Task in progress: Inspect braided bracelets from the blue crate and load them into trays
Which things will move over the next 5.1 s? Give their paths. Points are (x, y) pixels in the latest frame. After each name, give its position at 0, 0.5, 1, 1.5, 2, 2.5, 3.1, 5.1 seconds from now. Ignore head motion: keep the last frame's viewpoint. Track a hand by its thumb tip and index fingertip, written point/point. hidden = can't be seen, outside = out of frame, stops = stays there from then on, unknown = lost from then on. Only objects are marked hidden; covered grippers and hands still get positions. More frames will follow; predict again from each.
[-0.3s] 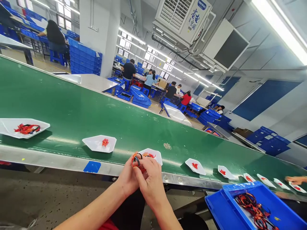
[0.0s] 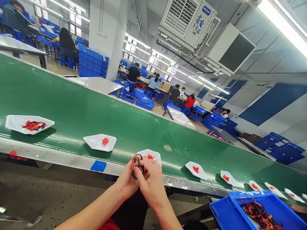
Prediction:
red and black braided bracelet: hidden (156, 153) (108, 142) (109, 143) (109, 143) (109, 143) (109, 143) hidden
red and black braided bracelet: hidden hidden hidden hidden (158, 174) (147, 181) (143, 161) hidden
small bunch of braided bracelets: (138, 162) (133, 173) (93, 167) (134, 169) (153, 187) (142, 194) (146, 191) (214, 175)
left hand: (141, 158)/(142, 159) (127, 162)/(130, 160) (83, 161)/(91, 154) (121, 165)/(124, 159) (147, 175)/(148, 174) (136, 174)/(138, 179) (123, 173)/(129, 173) unknown
right hand: (137, 169)/(134, 166) (158, 151)/(152, 152) (107, 143)/(107, 141) (130, 170)/(127, 169) (152, 174)/(148, 179) (146, 179)/(143, 174) (136, 159)/(133, 155) outside

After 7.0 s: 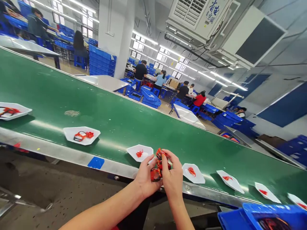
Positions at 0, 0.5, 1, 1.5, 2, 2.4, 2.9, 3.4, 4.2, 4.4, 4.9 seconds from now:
bunch of braided bracelets: (159, 166) (153, 181) (135, 190) (126, 187) (143, 190) (155, 191) (157, 193) (162, 193) (173, 205) (175, 205) (175, 202)
red and black braided bracelet: hidden (174, 157) (169, 161) (152, 155) (147, 152) (147, 152) (147, 152) (147, 152) (147, 152) (147, 152) hidden
red and black braided bracelet: hidden hidden hidden hidden hidden hidden (194, 180) (191, 171) stops
red and black braided bracelet: hidden hidden hidden hidden hidden hidden hidden hidden (213, 192) (221, 195) (217, 181)
left hand: (156, 156)/(161, 156) (153, 167)/(158, 167) (137, 180)/(140, 175) (126, 176)/(130, 170) (142, 176)/(146, 169) (153, 181)/(156, 177) (156, 182)/(157, 178) (162, 183)/(163, 179) (178, 192)/(173, 183) (178, 192)/(174, 183) (176, 188)/(174, 180)
right hand: (164, 157)/(163, 152) (177, 159)/(174, 155) (169, 162)/(165, 160) (153, 152)/(150, 150) (152, 193)/(150, 178) (167, 184)/(163, 173) (178, 186)/(179, 176) (182, 179)/(178, 168) (197, 186)/(192, 191) (199, 190)/(193, 190) (204, 176)/(198, 174)

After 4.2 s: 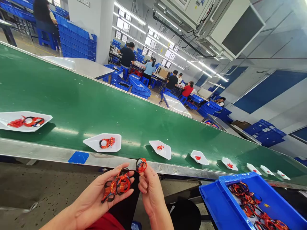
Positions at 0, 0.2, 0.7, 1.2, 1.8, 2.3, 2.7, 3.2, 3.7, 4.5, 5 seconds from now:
bunch of braided bracelets: (117, 185) (119, 185) (119, 181) (124, 181) (124, 183) (133, 190) (149, 187) (147, 185) (142, 184) (140, 194) (151, 189)
red and black braided bracelet: (141, 165) (148, 167) (156, 156) (145, 145) (145, 145) (145, 145) (145, 145) (145, 145) (145, 145) (145, 145) hidden
red and black braided bracelet: hidden hidden hidden hidden (160, 176) (168, 173) (162, 182) (161, 179) (160, 149) stops
red and black braided bracelet: hidden hidden hidden hidden hidden hidden hidden hidden hidden (172, 181) (184, 152)
left hand: (122, 172)/(126, 165) (123, 172)/(127, 164) (122, 168)/(127, 161) (126, 169)/(130, 162) (129, 173)/(133, 164) (145, 175)/(146, 177) (164, 191)/(164, 187) (159, 185)/(159, 183) (146, 163)/(155, 168) (151, 175)/(155, 182) (153, 178)/(157, 180)
right hand: (145, 164)/(142, 169) (146, 167)/(143, 168) (157, 154)/(154, 153) (140, 176)/(136, 177) (157, 176)/(153, 174) (169, 170)/(164, 173) (159, 178)/(155, 177) (162, 174)/(158, 173) (158, 165)/(157, 158) (169, 183)/(162, 178) (191, 153)/(189, 152)

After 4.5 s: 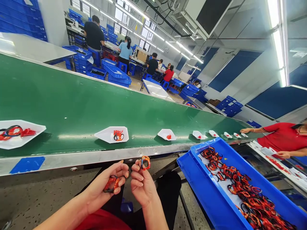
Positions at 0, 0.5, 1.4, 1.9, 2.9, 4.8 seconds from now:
bunch of braided bracelets: (112, 184) (124, 176) (131, 174) (134, 173) (172, 139) (146, 131)
red and black braided bracelet: (145, 163) (158, 133) (67, 119) stops
left hand: (124, 162)/(128, 168) (125, 165)/(130, 166) (129, 169)/(134, 166) (125, 163)/(134, 166) (125, 166)/(133, 167) (152, 174)/(151, 177)
right hand: (141, 165)/(137, 163) (164, 134)/(164, 133) (138, 170)/(133, 180) (139, 171)/(133, 174) (174, 139)/(169, 139) (226, 159)/(223, 159)

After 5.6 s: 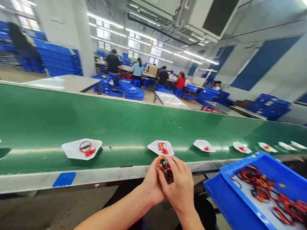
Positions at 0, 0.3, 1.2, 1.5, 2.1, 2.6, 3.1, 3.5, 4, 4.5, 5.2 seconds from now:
bunch of braided bracelets: (165, 168) (168, 167) (170, 163) (173, 164) (159, 164) (151, 157) (152, 157) (152, 158) (153, 161) (153, 160) (160, 169)
red and black braided bracelet: hidden hidden hidden hidden (187, 148) (166, 141) stops
red and black braided bracelet: hidden hidden hidden hidden hidden hidden (170, 160) (174, 161) (179, 163) (182, 162) (177, 166)
left hand: (164, 157)/(169, 162) (165, 156)/(171, 161) (168, 154)/(173, 159) (168, 154)/(173, 159) (154, 151)/(161, 152) (146, 147)/(153, 147) (147, 149)/(154, 150) (147, 150)/(154, 150) (150, 152)/(157, 153) (150, 152)/(157, 152) (157, 159)/(165, 160)
right hand: (162, 169)/(165, 156) (162, 170)/(167, 156) (176, 161)/(173, 158) (181, 158)/(177, 156) (189, 154)/(184, 154) (171, 154)/(171, 147) (176, 166)/(173, 157) (181, 168)/(176, 159) (178, 170)/(182, 159) (177, 167)/(186, 157) (181, 172)/(175, 161)

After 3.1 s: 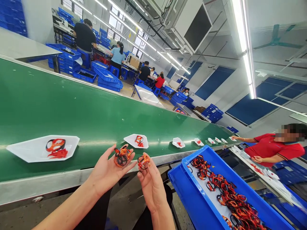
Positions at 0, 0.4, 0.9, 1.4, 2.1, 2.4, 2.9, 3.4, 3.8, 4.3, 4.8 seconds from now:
bunch of braided bracelets: (123, 156) (123, 156) (125, 159) (125, 159) (131, 168) (131, 167) (129, 164) (130, 168) (130, 172) (131, 172) (131, 167)
red and black braided bracelet: (144, 161) (148, 162) (153, 163) (155, 161) (150, 166) (150, 165) (144, 143) stops
red and black braided bracelet: hidden hidden hidden hidden hidden hidden hidden hidden (145, 163) (148, 159) (173, 143)
left hand: (119, 147)/(127, 147) (119, 148)/(127, 148) (122, 150)/(130, 151) (122, 150)/(130, 150) (129, 157)/(138, 158) (129, 157)/(137, 157) (126, 154)/(134, 155) (130, 157)/(134, 157) (135, 163)/(136, 160) (134, 163)/(136, 159) (132, 159)/(135, 154)
right hand: (148, 163)/(146, 154) (151, 165)/(148, 156) (149, 167)/(154, 156) (149, 163)/(157, 153) (151, 169)/(147, 158) (152, 167)/(145, 158) (150, 151)/(152, 143) (142, 161)/(137, 165) (150, 163)/(145, 167) (153, 160)/(149, 164) (165, 142)/(169, 140)

